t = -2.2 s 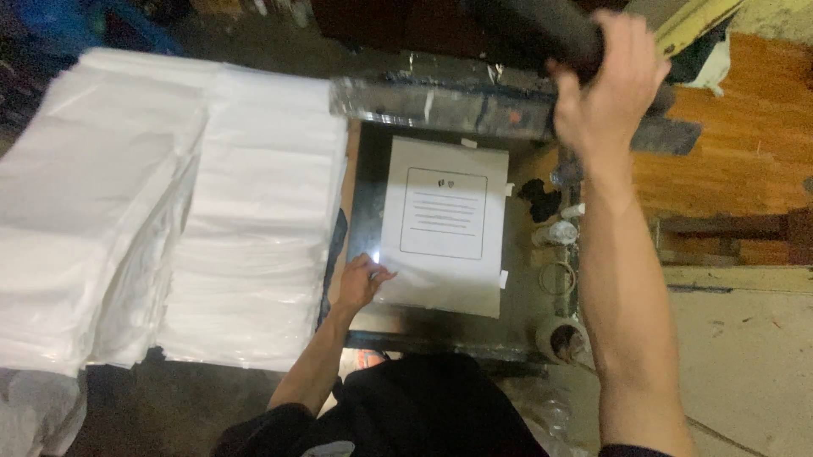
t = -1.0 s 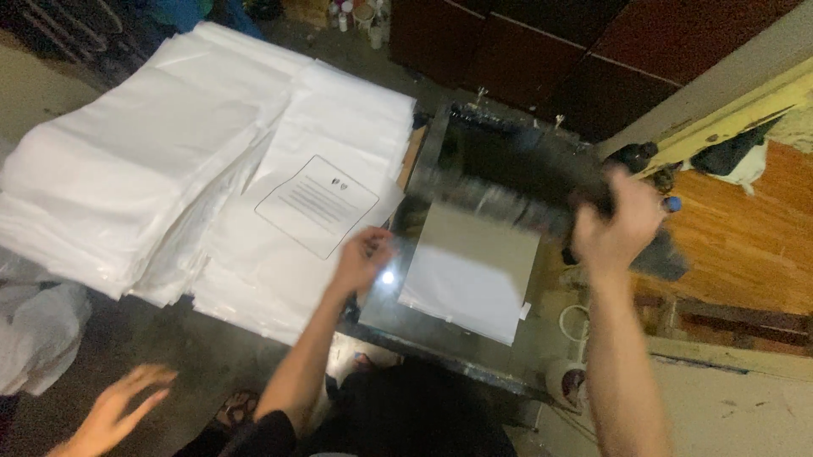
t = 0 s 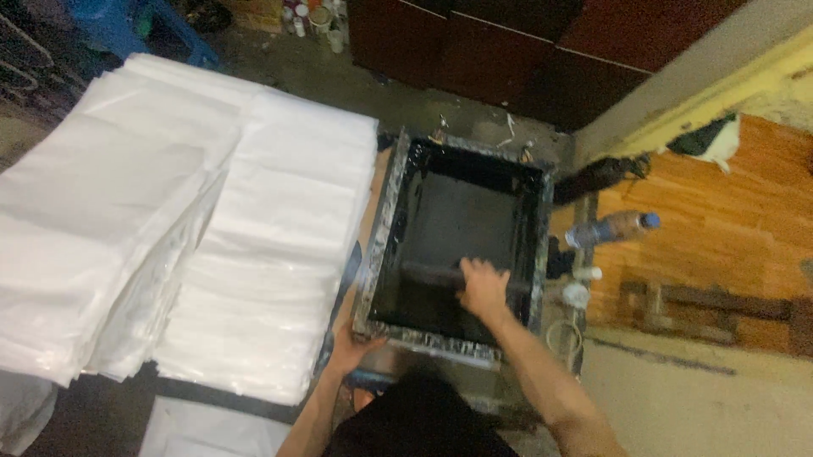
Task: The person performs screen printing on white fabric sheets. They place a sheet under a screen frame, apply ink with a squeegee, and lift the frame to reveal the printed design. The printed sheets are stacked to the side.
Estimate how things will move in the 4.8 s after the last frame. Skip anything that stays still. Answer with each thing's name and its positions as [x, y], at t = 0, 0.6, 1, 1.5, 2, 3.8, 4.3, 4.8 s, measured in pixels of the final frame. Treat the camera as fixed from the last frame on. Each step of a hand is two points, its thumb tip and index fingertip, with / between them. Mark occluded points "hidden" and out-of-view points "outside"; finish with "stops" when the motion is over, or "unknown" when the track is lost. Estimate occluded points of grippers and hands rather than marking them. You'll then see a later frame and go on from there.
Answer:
screen printing frame: [457, 244] [459, 245] [460, 264] [515, 218] [578, 209] [532, 123] [544, 133] [553, 136]
black squeegee: [460, 275] [456, 310] [474, 217] [545, 237] [634, 155] [580, 44] [600, 51] [610, 68]
white printed sheet: [460, 295] [460, 295] [460, 295] [460, 295] [481, 288] hidden hidden hidden
bundle of white sheets: [290, 197] [290, 197] [290, 197] [290, 197] [290, 197] [301, 181] [311, 183] [314, 185]
left hand: [387, 339]/[361, 311] [388, 342]/[359, 329] [387, 353]/[358, 335] [419, 272]/[395, 257] [417, 339]/[425, 329] [277, 261]/[280, 238] [295, 273]/[284, 248] [287, 275]/[288, 250]
right hand: [462, 298]/[464, 262] [461, 314]/[461, 291] [475, 239]/[481, 214] [548, 267]/[569, 239] [615, 174]/[657, 147] [603, 104]/[597, 92] [618, 114]/[617, 107] [636, 108]/[636, 127]

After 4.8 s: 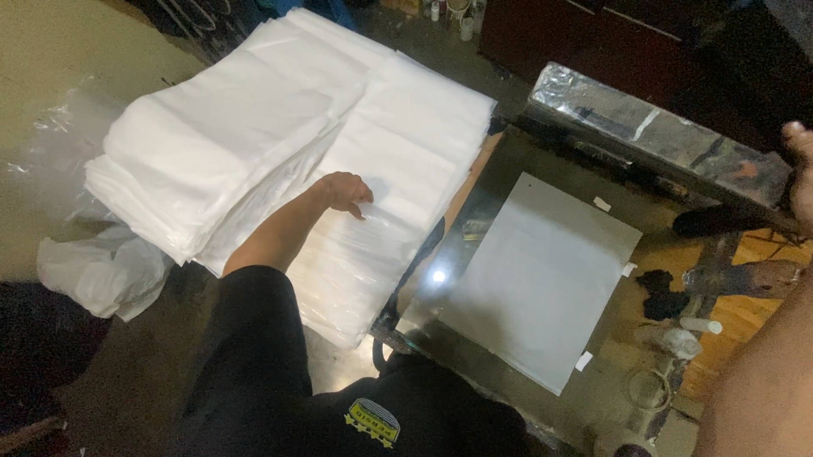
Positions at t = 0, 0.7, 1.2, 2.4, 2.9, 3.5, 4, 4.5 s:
screen printing frame: [673, 140] [674, 149] [663, 140] [732, 171] [726, 156] [711, 163] [707, 171] [728, 172]
black squeegee: [769, 70] [785, 80] [799, 72] outside outside [809, 90] outside outside
bundle of white sheets: [406, 146] [403, 149] [407, 147] [415, 152] [365, 161] [374, 191] [514, 227] [533, 282]
left hand: [362, 219]/[369, 199] [365, 213]/[369, 189] [375, 187]/[369, 170] [333, 173]/[367, 163] [319, 187]/[300, 119] [343, 224]/[385, 164] [537, 218]/[558, 189] [485, 345]/[504, 330]
right hand: [792, 121]/[786, 144] [792, 147]/[797, 125] [778, 118]/outside [779, 122]/outside [780, 108]/outside [747, 118]/outside [760, 121]/outside [785, 127]/outside

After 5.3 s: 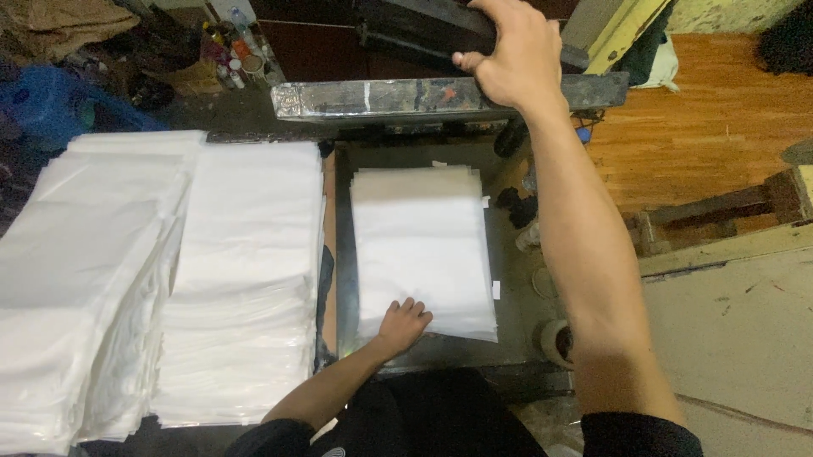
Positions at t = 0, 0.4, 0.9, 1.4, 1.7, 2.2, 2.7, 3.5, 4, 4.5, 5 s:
screen printing frame: [447, 104] [445, 105] [446, 114] [448, 113] [447, 114] [442, 111] [437, 109] [440, 109] [438, 116] [435, 110] [427, 196]
black squeegee: [464, 32] [466, 37] [464, 50] [468, 49] [467, 49] [463, 51] [460, 52] [458, 48] [456, 57] [452, 56] [453, 247]
bundle of white sheets: [422, 251] [419, 258] [421, 256] [423, 256] [427, 253] [432, 248] [427, 244] [425, 245] [403, 313] stops
left hand: [425, 326]/[423, 316] [442, 343]/[419, 313] [385, 206]/[364, 214] [365, 203]/[350, 213] [379, 221]/[359, 225] [402, 334]/[347, 289] [394, 349]/[374, 295] [423, 337]/[443, 318] [440, 309]/[437, 281] [432, 231]/[426, 207] [386, 296]/[366, 275]
right hand: [458, 61]/[466, 3] [454, 63]/[463, 8] [453, 74]/[467, 28] stops

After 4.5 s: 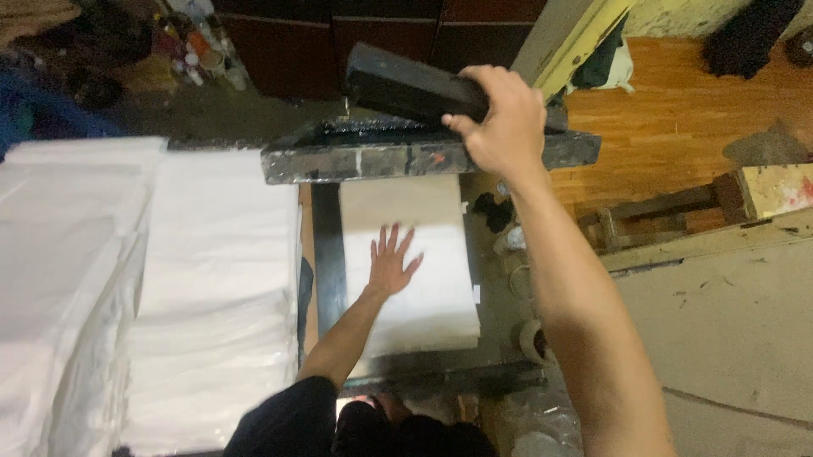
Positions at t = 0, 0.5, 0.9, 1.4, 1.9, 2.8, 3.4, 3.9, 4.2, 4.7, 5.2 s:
screen printing frame: [432, 150] [416, 222] [408, 268] [404, 231] [408, 254] [424, 229] [459, 215] [406, 250] [404, 230] [408, 261] [415, 215]
black squeegee: [451, 95] [445, 277] [403, 176] [422, 296] [423, 269] [461, 207] [487, 154] [439, 277] [422, 301] [414, 255] [454, 198]
white printed sheet: hidden hidden hidden hidden hidden [411, 310] [263, 351] outside hidden hidden hidden
left hand: [421, 256]/[413, 230] [377, 329]/[353, 305] [367, 385]/[353, 366] [367, 348]/[347, 330] [362, 374]/[334, 368] [372, 330]/[360, 308] [180, 381]/[185, 365] [354, 342]/[319, 328] [357, 345]/[335, 340] [332, 359]/[329, 364] [372, 339]/[361, 313]
right hand: [449, 123]/[462, 75] [447, 280]/[445, 266] [405, 189]/[404, 161] [423, 314]/[420, 285] [425, 278]/[417, 261] [466, 223]/[480, 196] [471, 171]/[499, 133] [434, 293]/[436, 264] [422, 318]/[416, 288] [411, 274]/[407, 245] [470, 220]/[468, 187]

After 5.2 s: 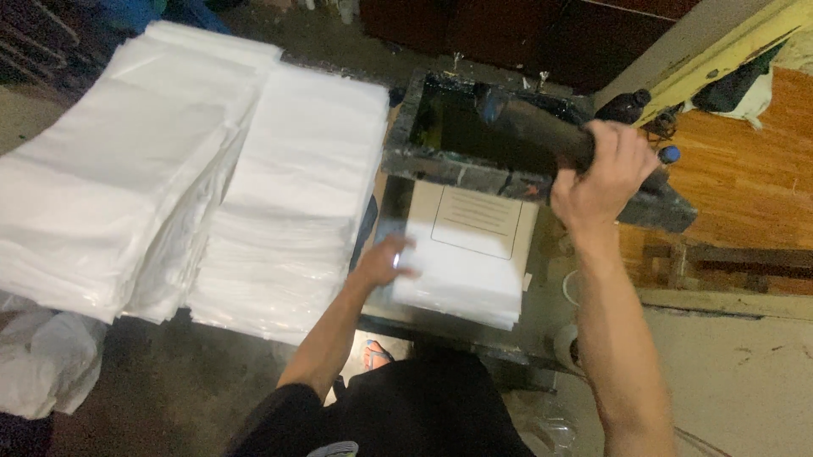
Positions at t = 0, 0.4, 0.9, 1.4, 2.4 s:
screen printing frame: [514, 146] [557, 155] [499, 195] [474, 192] [507, 163]
black squeegee: [565, 137] [605, 86] [536, 199] [468, 261] [547, 149]
white printed sheet: [464, 248] [450, 251] [254, 281] [254, 281] hidden
left hand: [416, 274]/[412, 247] [359, 279]/[367, 262] [347, 259]/[338, 233] [400, 274]/[383, 270] [410, 278]/[407, 250]
right hand: [572, 167]/[587, 126] [589, 116]/[627, 75] [542, 215]/[555, 185] [464, 275]/[469, 252] [543, 175]/[567, 140]

